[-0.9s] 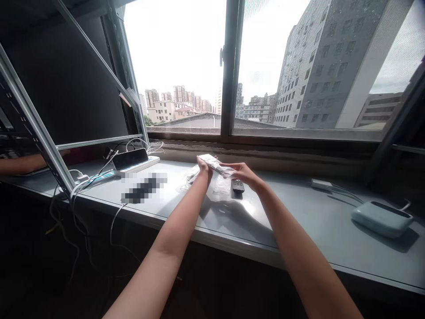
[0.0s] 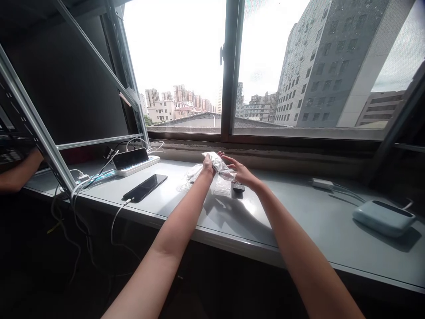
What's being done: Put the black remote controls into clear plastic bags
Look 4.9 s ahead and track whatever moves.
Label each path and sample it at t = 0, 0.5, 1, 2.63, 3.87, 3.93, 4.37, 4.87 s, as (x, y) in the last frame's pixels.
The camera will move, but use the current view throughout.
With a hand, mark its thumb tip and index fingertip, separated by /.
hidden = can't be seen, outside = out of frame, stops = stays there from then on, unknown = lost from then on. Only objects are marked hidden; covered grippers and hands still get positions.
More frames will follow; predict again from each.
black remote in clear plastic bag: (218, 165) (214, 164) (216, 165) (214, 180) (212, 191) stops
empty clear plastic bag: hidden hidden hidden hidden hidden hidden (222, 191) (226, 183)
left hand: (208, 153)/(220, 149) (194, 153)/(209, 146) (196, 152)/(203, 147) (214, 159)/(213, 161) (222, 185)/(227, 177) (222, 184)/(227, 176) (218, 181)/(223, 174) unknown
right hand: (225, 176)/(221, 157) (221, 176)/(217, 165) (220, 176)/(216, 164) (219, 183)/(215, 177) (222, 182)/(219, 184) (222, 185)/(219, 185) (222, 189)/(221, 188) (230, 173)/(229, 174)

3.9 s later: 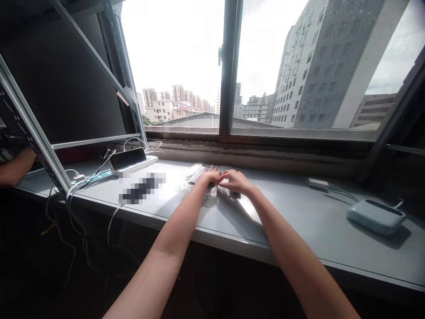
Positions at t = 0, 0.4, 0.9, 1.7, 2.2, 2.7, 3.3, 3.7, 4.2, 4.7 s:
empty clear plastic bag: hidden (220, 191) (224, 183) (221, 163) (211, 159) (207, 163) (204, 161) (206, 161) (213, 157) (220, 159)
right hand: (220, 185)/(218, 185) (220, 189)/(219, 188) (228, 173)/(227, 175) (228, 160)/(221, 157) (212, 168)/(210, 171) (220, 168)/(217, 170) (224, 168)/(219, 168) (223, 173)/(218, 167) (224, 168)/(219, 162) (229, 165)/(226, 164)

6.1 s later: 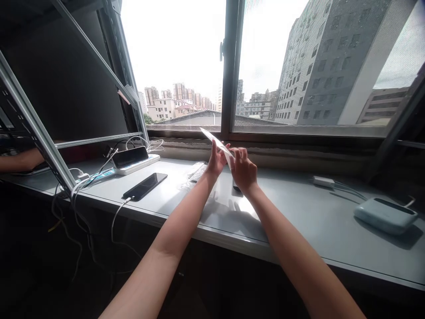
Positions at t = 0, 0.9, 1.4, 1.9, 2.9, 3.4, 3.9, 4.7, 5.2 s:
empty clear plastic bag: (220, 148) (219, 157) (218, 155) (227, 151) (227, 151) (224, 156) (210, 159) (209, 154) (208, 155)
black remote control: (236, 185) (236, 185) (236, 185) (236, 185) (236, 185) (236, 185) (236, 185) (235, 175) (244, 158)
left hand: (213, 141)/(223, 140) (210, 143)/(219, 140) (210, 145)/(225, 142) (224, 145)/(239, 146) (218, 145)/(235, 143) (219, 143)/(233, 145) (195, 151)/(209, 147) (202, 147)/(212, 145) (202, 149)/(212, 145)
right hand: (231, 156)/(232, 152) (234, 164)/(223, 160) (234, 165)/(222, 162) (237, 161)/(231, 156) (232, 161)/(227, 154) (235, 162)/(226, 153) (227, 166)/(227, 158) (238, 182)/(237, 179) (250, 158)/(240, 156)

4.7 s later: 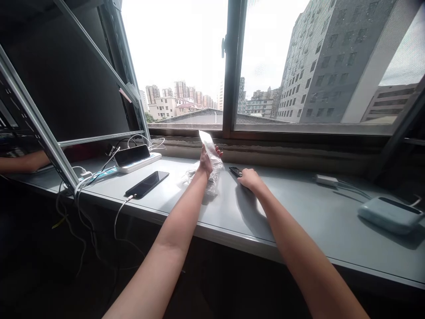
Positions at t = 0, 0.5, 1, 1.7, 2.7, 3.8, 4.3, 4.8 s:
empty clear plastic bag: (211, 152) (210, 153) (211, 155) (212, 155) (215, 154) (208, 155) (195, 157) (191, 157)
black remote control: (237, 174) (246, 157) (249, 152) (255, 149) (254, 151) (242, 148) (223, 162) (222, 167)
left hand: (203, 145)/(214, 143) (204, 148)/(214, 144) (205, 148)/(214, 143) (206, 148)/(215, 143) (209, 146)/(220, 144) (199, 149)/(208, 143) (184, 154)/(195, 143) (180, 156)/(190, 147)
right hand: (239, 181)/(239, 178) (252, 157)/(242, 154) (242, 152)/(247, 153) (248, 155)/(256, 145) (260, 155)/(253, 154) (240, 149)/(240, 153) (228, 172)/(223, 162) (227, 176)/(222, 166)

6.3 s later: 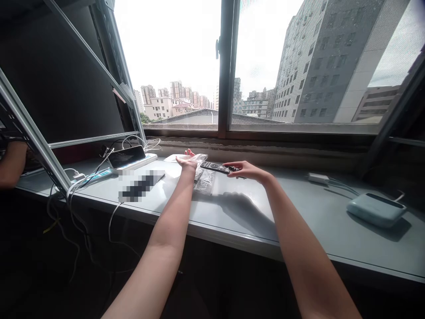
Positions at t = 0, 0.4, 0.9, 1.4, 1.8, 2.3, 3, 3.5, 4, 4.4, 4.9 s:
empty clear plastic bag: (186, 160) (187, 157) (188, 154) (187, 153) (187, 153) (188, 150) (191, 151) (190, 150) (188, 149) (189, 147) (186, 153)
black remote control: (220, 168) (221, 169) (221, 169) (219, 166) (219, 162) stops
left hand: (177, 156)/(187, 148) (179, 152)/(187, 147) (181, 150)/(188, 144) (181, 149)/(189, 144) (180, 149)/(189, 143) (185, 144)/(196, 140) (188, 142)/(198, 138) (187, 142)/(197, 138) (190, 142)/(199, 139) (194, 142)/(201, 140) (196, 141)/(202, 143)
right hand: (228, 177)/(222, 166) (229, 178)/(221, 167) (229, 177)/(222, 166) (226, 175)/(220, 164) (226, 171)/(221, 160) (223, 172)/(219, 161) (226, 172)/(222, 161) (228, 169)/(226, 156) (229, 170)/(226, 159) (225, 170)/(223, 159) (222, 170)/(222, 158)

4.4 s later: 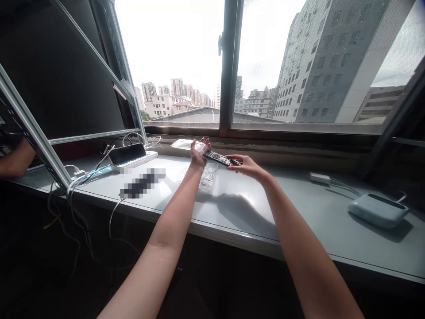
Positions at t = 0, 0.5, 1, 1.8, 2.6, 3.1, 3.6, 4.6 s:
empty clear plastic bag: (190, 145) (187, 151) (192, 154) (205, 154) (234, 162) (238, 165) (235, 164) (233, 169)
black remote control: (221, 159) (221, 158) (221, 156) (247, 152) (253, 154) (252, 153) (250, 153) (246, 153)
left hand: (195, 140)/(202, 138) (197, 139)/(204, 141) (210, 139)/(214, 140) (225, 148)/(230, 155) (241, 157)/(232, 165) (240, 161)/(237, 161) (231, 156)/(234, 159) (238, 160)/(237, 161)
right hand: (226, 168)/(224, 158) (223, 169)/(223, 157) (222, 167)/(223, 154) (234, 155)/(243, 155) (243, 157)/(247, 154) (243, 157)/(248, 155) unknown

